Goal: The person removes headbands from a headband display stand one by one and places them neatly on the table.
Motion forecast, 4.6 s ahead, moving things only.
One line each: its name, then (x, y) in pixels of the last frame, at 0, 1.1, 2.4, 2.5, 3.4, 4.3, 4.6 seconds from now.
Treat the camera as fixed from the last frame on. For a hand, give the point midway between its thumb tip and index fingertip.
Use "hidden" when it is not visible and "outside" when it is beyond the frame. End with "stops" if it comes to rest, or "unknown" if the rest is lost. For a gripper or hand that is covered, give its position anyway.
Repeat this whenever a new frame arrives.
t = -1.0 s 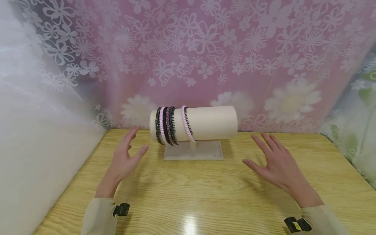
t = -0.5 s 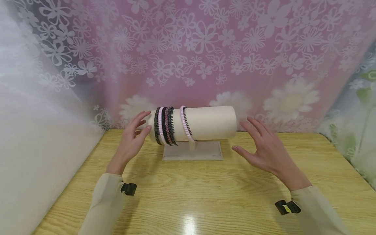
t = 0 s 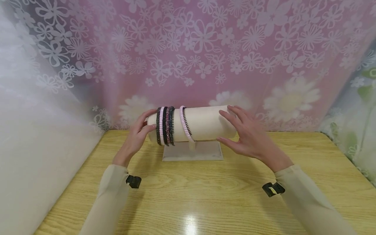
pale pink toothed headband: (184, 123) (184, 123) (186, 123) (187, 123) (192, 123) (198, 124) (201, 124)
right hand: (223, 126) (188, 118) (187, 121) (188, 121) (193, 120) (199, 120) (201, 119)

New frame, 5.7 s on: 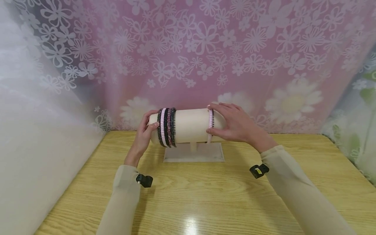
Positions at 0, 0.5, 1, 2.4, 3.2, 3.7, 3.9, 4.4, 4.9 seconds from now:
pale pink toothed headband: (211, 124) (214, 124) (217, 124) (226, 123) (229, 123) (233, 122) (233, 122) (235, 122) (238, 122)
right hand: (212, 119) (215, 119) (218, 120) (228, 119) (230, 118) (232, 118) (233, 117) (235, 117) (239, 118)

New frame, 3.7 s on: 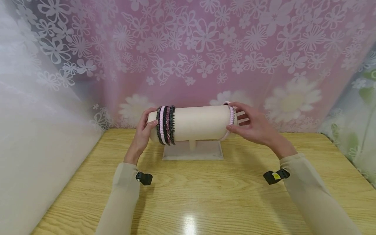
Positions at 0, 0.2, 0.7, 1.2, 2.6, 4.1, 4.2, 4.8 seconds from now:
pale pink toothed headband: (232, 121) (233, 121) (235, 120) (238, 121) (247, 121) (262, 129) (263, 130) (277, 134)
right hand: (231, 116) (232, 116) (235, 116) (238, 116) (250, 120) (269, 130) (271, 131) (281, 134)

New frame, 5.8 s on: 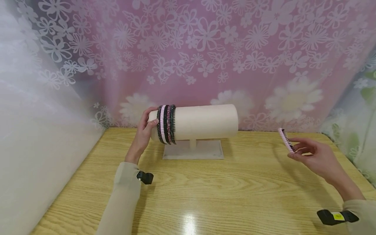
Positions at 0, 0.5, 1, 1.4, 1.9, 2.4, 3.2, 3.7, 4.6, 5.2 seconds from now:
pale pink toothed headband: (287, 142) (293, 145) (296, 146) (300, 147) (303, 146) (304, 145) (310, 144) (311, 144) stops
right hand: (292, 146) (297, 152) (299, 153) (299, 155) (302, 155) (304, 153) (313, 153) (313, 151) (300, 140) (288, 138)

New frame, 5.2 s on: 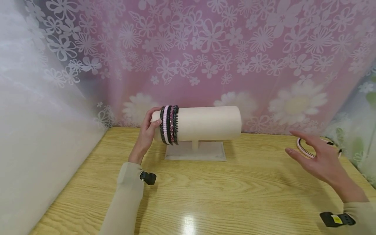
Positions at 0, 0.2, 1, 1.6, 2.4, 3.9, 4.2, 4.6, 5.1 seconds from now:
right hand: (291, 141) (289, 140) (272, 138) (260, 129) (245, 123) (207, 111) (190, 113) (183, 114) (179, 116)

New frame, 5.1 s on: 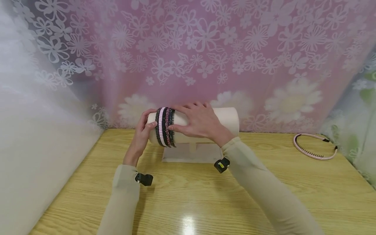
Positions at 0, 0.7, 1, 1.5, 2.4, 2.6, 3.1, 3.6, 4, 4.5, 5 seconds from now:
dark green beaded headband: (172, 127) (171, 127) (172, 127) (175, 126) (180, 126) (180, 126) (182, 126) (188, 126) (192, 125) (194, 125) (198, 126)
right hand: (175, 117) (175, 117) (175, 116) (177, 116) (180, 117) (180, 117) (182, 117) (188, 116) (193, 115) (195, 116) (199, 116)

